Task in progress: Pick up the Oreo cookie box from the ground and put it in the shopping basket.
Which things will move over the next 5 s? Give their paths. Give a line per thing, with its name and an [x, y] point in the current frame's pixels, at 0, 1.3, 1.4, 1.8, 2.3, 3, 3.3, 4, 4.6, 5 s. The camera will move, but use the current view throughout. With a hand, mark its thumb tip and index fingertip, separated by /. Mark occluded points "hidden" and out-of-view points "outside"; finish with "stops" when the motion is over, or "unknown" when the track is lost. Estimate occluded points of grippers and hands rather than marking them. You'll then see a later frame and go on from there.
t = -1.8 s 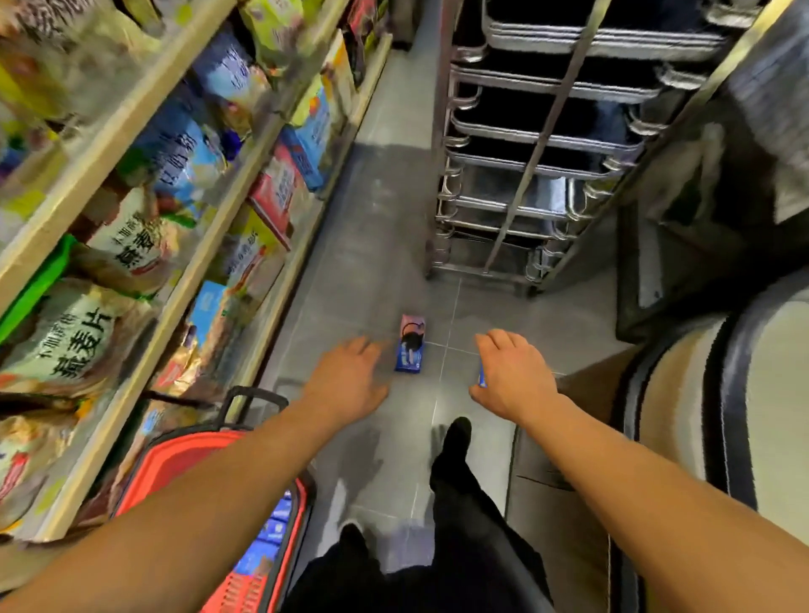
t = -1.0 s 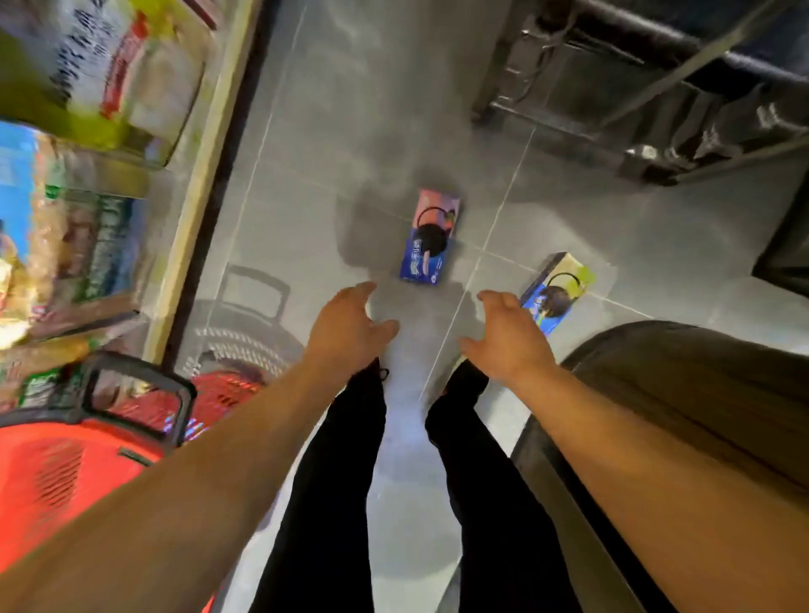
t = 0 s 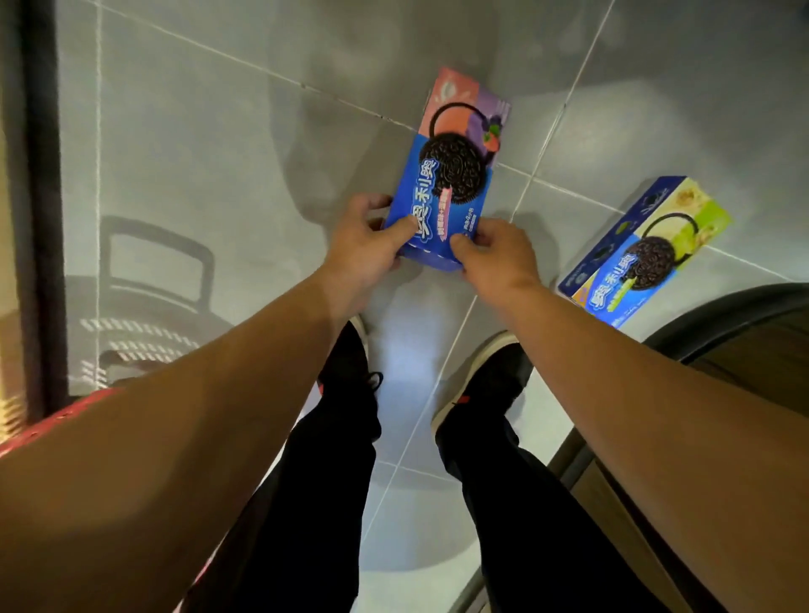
pink, purple and blue Oreo box: [449, 171] hidden hidden hidden hidden outside outside [100, 602] outside outside

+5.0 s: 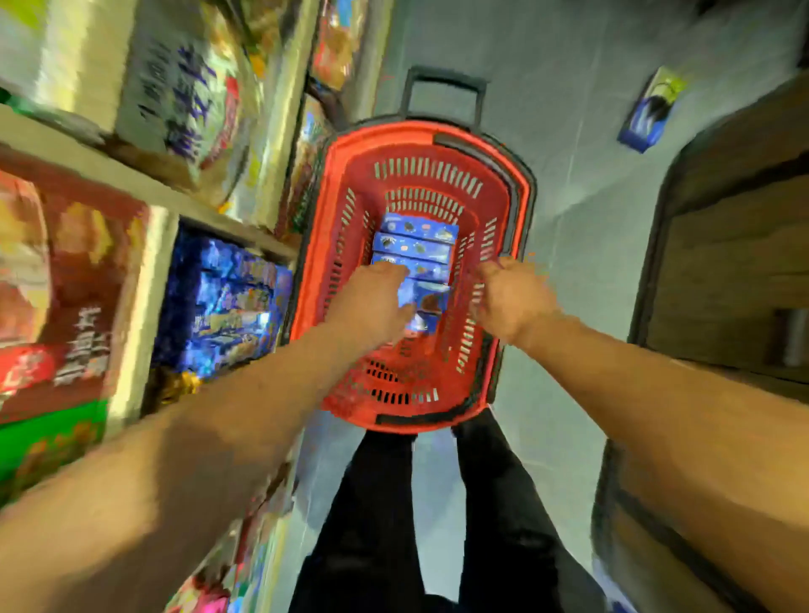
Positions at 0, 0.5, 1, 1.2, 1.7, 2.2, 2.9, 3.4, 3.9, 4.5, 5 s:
green, yellow and blue Oreo box: [652, 110] [652, 110] [652, 110] [652, 110] [652, 110] [652, 110] [652, 110] [670, 92] [683, 10] outside outside
left hand: [414, 301]/[398, 270] [788, 180]/[754, 73] outside outside outside outside [663, 66]/[651, 61] [662, 83]/[659, 73] outside outside outside
right hand: [474, 303]/[486, 273] outside outside outside outside outside [683, 87]/[692, 94] [664, 99]/[660, 107] outside outside outside

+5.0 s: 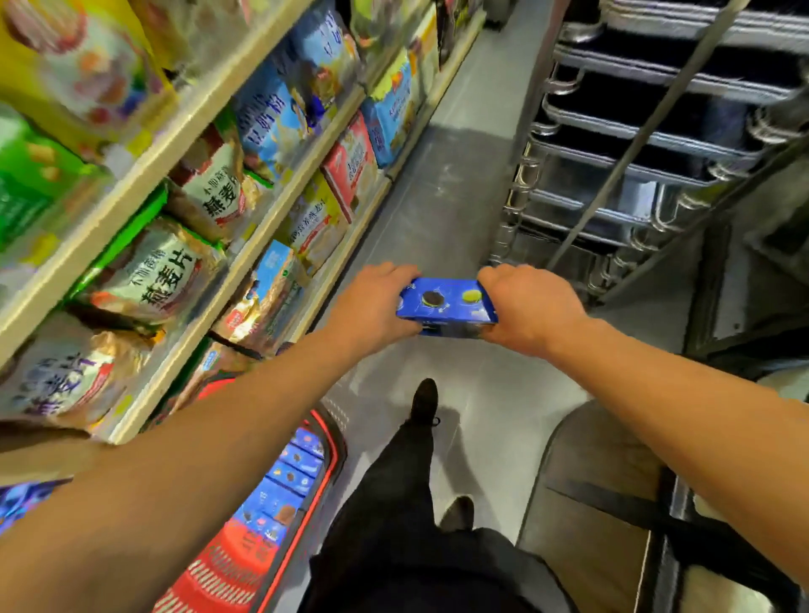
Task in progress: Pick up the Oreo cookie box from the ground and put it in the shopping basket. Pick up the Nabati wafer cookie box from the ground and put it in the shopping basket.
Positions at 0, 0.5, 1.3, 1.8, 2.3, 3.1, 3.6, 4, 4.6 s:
green, yellow and blue Oreo box: [446, 306] [218, 493] outside outside [164, 610] [249, 545] [227, 559] outside hidden
left hand: [422, 328]/[420, 281] [179, 570]/[157, 508] outside outside outside/[149, 585] [225, 544]/[237, 523] [207, 557]/[220, 529] outside outside
right hand: [481, 325]/[488, 293] [232, 541]/[240, 482] outside outside outside/[187, 612] [259, 566]/[270, 539] [235, 583]/[251, 550] outside/[178, 601] outside

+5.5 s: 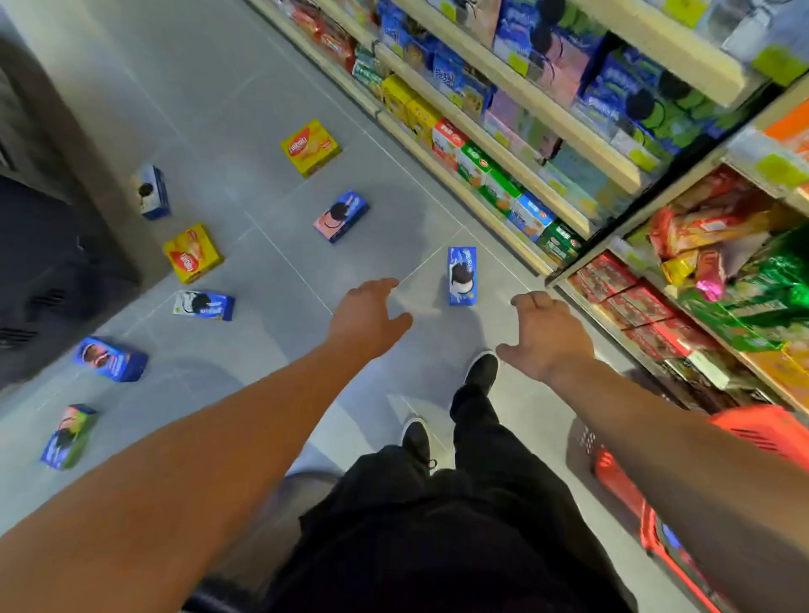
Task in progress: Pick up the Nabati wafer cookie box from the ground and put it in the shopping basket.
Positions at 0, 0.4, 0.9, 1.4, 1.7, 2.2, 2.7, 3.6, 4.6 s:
blue and white Oreo box: [461, 276] [461, 276] [461, 276] [461, 276] [460, 269] [447, 275] [443, 268] [507, 246] outside
left hand: [408, 315]/[394, 280] [434, 249]/[417, 223] [394, 217]/[389, 199] [415, 257]/[419, 235] [432, 276]/[439, 252] [432, 285]/[443, 254] [423, 272]/[437, 240] [458, 222]/[508, 177] outside
right hand: [499, 347]/[514, 301] [502, 271]/[517, 235] [445, 241]/[463, 221] [447, 275]/[464, 265] [442, 285]/[472, 276] [451, 299]/[467, 272] [462, 287]/[463, 250] [501, 260]/[544, 239] outside

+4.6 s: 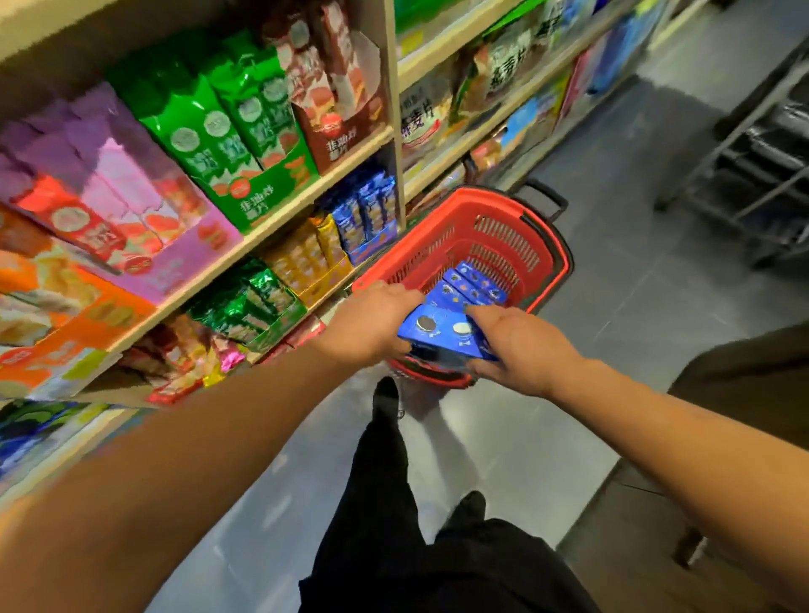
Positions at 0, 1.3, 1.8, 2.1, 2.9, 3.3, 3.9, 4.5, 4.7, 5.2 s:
blue and white Oreo box: [445, 331] [426, 332] [420, 346] [424, 335] [410, 331] hidden hidden hidden hidden hidden
left hand: [417, 344]/[417, 316] [408, 329]/[421, 322] [405, 340]/[415, 334] [412, 326]/[416, 318] [401, 319]/[389, 313] [329, 450]/[292, 412] outside outside outside outside
right hand: [467, 363]/[470, 320] [429, 349]/[440, 334] [419, 356]/[432, 342] [429, 341]/[440, 330] [435, 340]/[443, 310] [377, 426]/[365, 376] outside outside outside outside

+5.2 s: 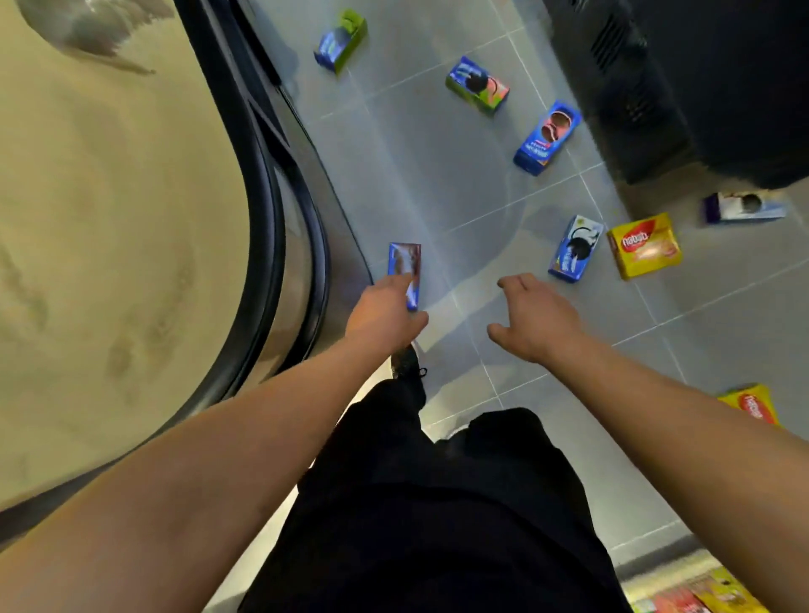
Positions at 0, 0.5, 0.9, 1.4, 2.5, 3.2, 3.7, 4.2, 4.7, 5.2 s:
blue and brown chocolate Oreo box: [404, 273] [404, 273] [404, 273] [403, 266] [462, 231] [577, 429] outside outside outside outside
left hand: [424, 315]/[415, 290] [447, 256]/[419, 244] [440, 271]/[408, 262] [425, 287]/[390, 274] [459, 281]/[420, 221] [608, 510]/[575, 458] outside outside outside outside
right hand: [488, 323]/[502, 280] [505, 243]/[496, 214] [469, 254]/[457, 235] [426, 263]/[421, 242] [506, 237]/[469, 174] [637, 414]/[532, 392] outside outside outside outside

